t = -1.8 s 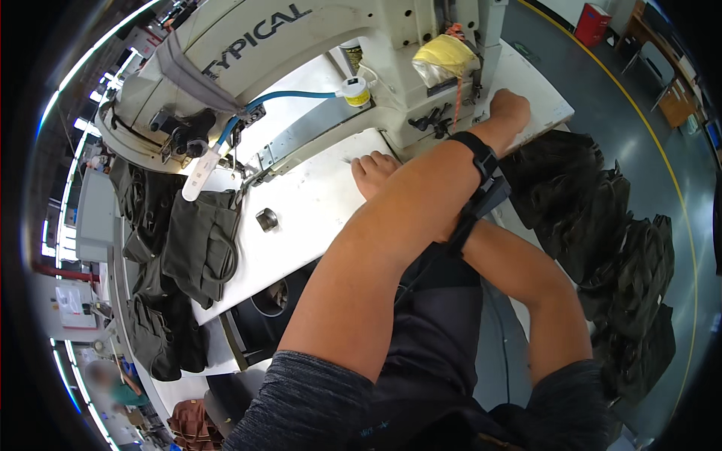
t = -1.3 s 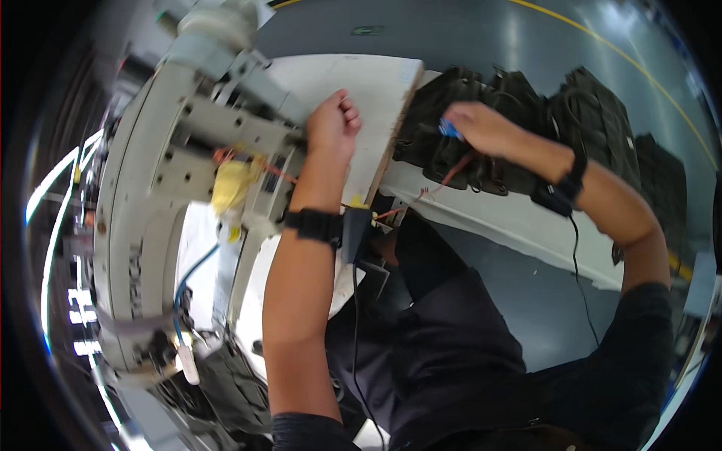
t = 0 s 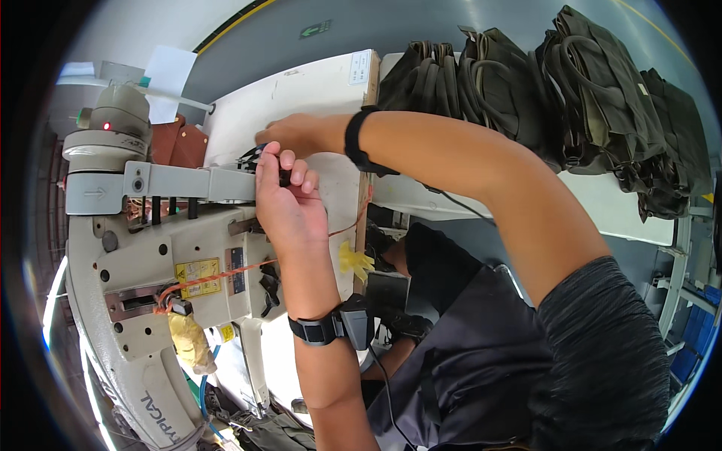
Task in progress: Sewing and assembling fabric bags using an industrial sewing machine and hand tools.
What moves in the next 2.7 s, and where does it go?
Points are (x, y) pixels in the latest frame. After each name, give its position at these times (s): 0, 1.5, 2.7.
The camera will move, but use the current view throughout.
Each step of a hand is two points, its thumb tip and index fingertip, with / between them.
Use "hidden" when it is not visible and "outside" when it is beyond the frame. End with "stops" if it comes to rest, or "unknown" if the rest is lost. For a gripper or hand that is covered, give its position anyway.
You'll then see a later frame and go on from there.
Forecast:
blue thread snips on an orange cord: (255, 152) (462, 251) hidden
left hand: (268, 152)/(277, 144) (394, 412)/(407, 411) (391, 410)/(401, 408)
right hand: (274, 152)/(273, 146) (458, 255)/(463, 259) (259, 257)/(255, 241)

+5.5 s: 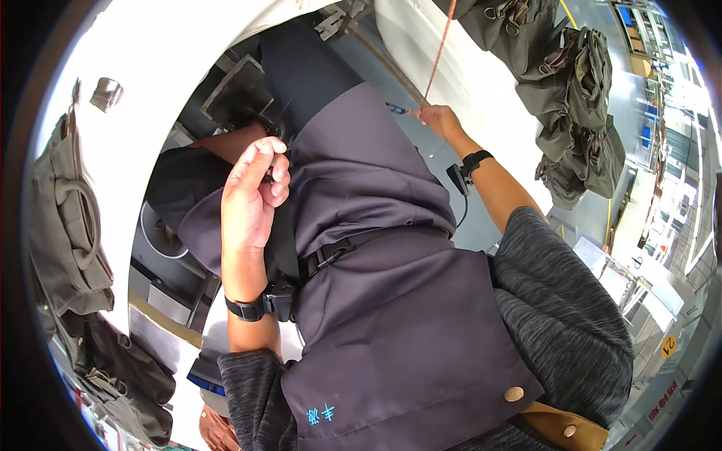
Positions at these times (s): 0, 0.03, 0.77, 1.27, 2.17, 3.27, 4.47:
blue thread snips on an orange cord: (396, 109) (397, 113) (422, 126) (408, 120) (393, 84) (399, 124) outside
right hand: (421, 113)/(419, 115) (420, 116)/(419, 117) (421, 103)/(421, 105) (424, 98)/(423, 97) (419, 107)/(415, 106) (408, 116)/(409, 125) outside

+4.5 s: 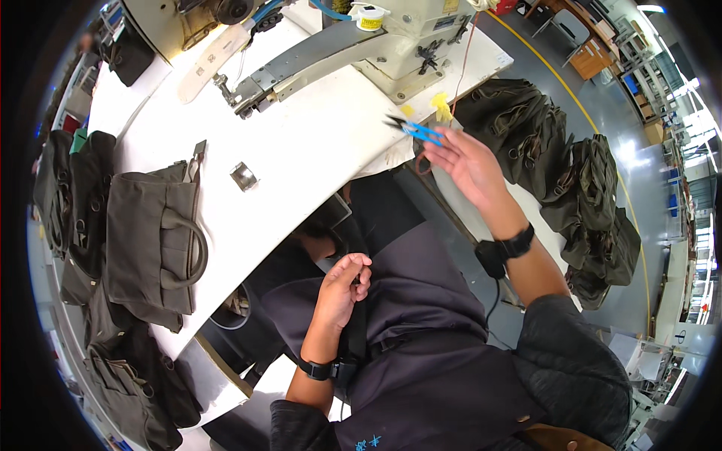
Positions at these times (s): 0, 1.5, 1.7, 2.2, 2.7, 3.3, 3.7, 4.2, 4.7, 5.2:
blue thread snips on an orange cord: (416, 131) (373, 92) stops
small thread bobbin: hidden hidden hidden hidden (338, 201) (343, 196) (314, 253) hidden hidden hidden
round metal bobbin case: hidden hidden hidden hidden hidden (319, 268) (312, 256) (314, 248) (317, 240) (320, 247)
left hand: (359, 257)/(366, 263) (344, 254)/(355, 259) (332, 241)/(344, 246) (310, 231)/(320, 217) (318, 237)/(317, 226) (333, 245)/(339, 233) (280, 235)/(322, 218) (301, 238)/(325, 217) (310, 247)/(311, 224) (322, 253)/(302, 211)
right hand: (453, 134)/(438, 133) (377, 111)/(383, 104) (377, 122)/(381, 109) (322, 245)/(317, 245) (348, 195)/(333, 200) (349, 190)/(335, 199) (326, 249)/(312, 239) (339, 250)/(316, 239) (342, 232)/(333, 223) (328, 213)/(331, 211)

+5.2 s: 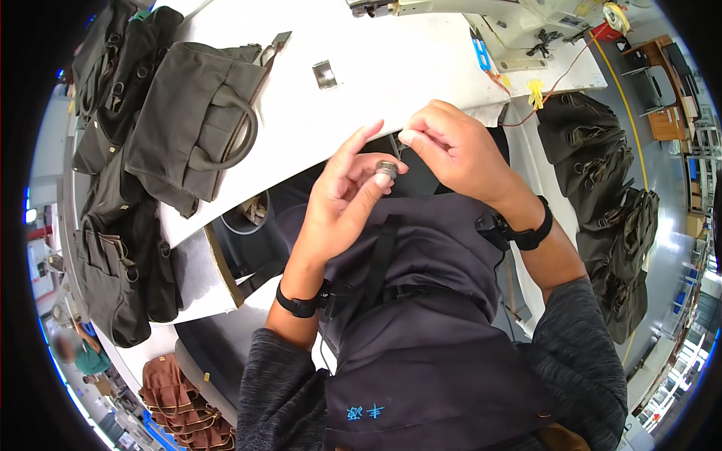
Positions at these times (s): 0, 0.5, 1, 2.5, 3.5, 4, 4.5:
round metal bobbin case: (386, 170) (375, 166) (378, 161) (351, 10) hidden hidden hidden
left hand: (386, 177)/(380, 127) (374, 168)/(385, 147) (364, 158)/(381, 143) (352, 16)/(346, 10) (375, 20)/(373, 25) (295, 5)/(310, 2) (311, 3)/(325, 13)
right hand: (409, 139)/(412, 138) (403, 133)/(401, 140) (399, 119)/(399, 122) (394, 28)/(379, 46) (385, 46)/(381, 51) unknown

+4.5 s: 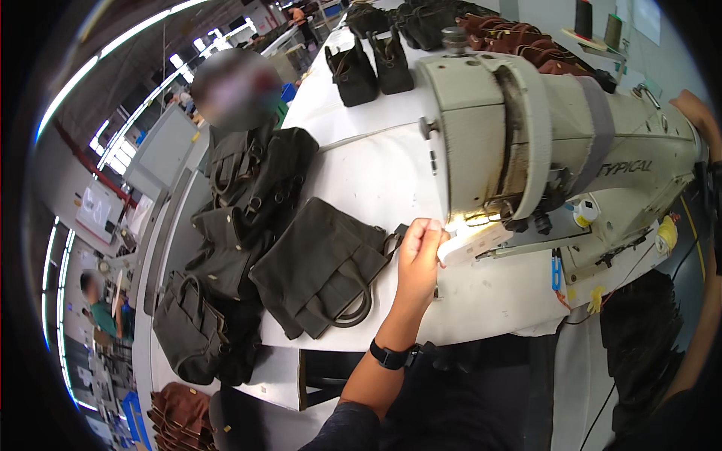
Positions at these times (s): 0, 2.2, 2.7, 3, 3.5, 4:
left hand: (429, 223)/(438, 233) (428, 245)/(420, 253) (446, 240)/(433, 240) (437, 244)/(424, 245) (429, 256)/(418, 251) (426, 306)/(423, 293)

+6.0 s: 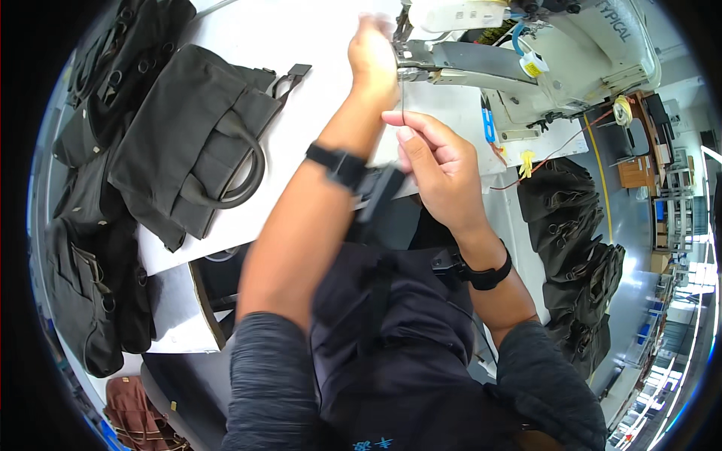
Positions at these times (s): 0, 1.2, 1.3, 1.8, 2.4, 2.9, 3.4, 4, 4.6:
olive fabric bag with handles and zipper: (194, 138) (194, 138) (197, 132) (212, 137) (280, 191) (361, 128) (357, 130) (366, 139) (380, 128)
curved metal shuttle cover: (406, 63) (427, 60) (427, 60) (427, 60) (427, 60) hidden hidden hidden hidden
left hand: (365, 17)/(388, 20) (260, 189)/(240, 156) (255, 192)/(239, 163) (253, 187)/(238, 172) (328, 178)/(291, 186) (379, 76)/(352, 96) (398, 64)/(372, 50) (365, 104)/(398, 66) (440, 181)/(421, 68)
right hand: (405, 134)/(390, 120) (395, 148)/(385, 141) (391, 145)/(382, 139) (384, 154)/(371, 147) (310, 165)/(298, 163) (403, 86)/(386, 71) (418, 89)/(398, 82) (416, 92)/(397, 87) (425, 91)/(405, 79)

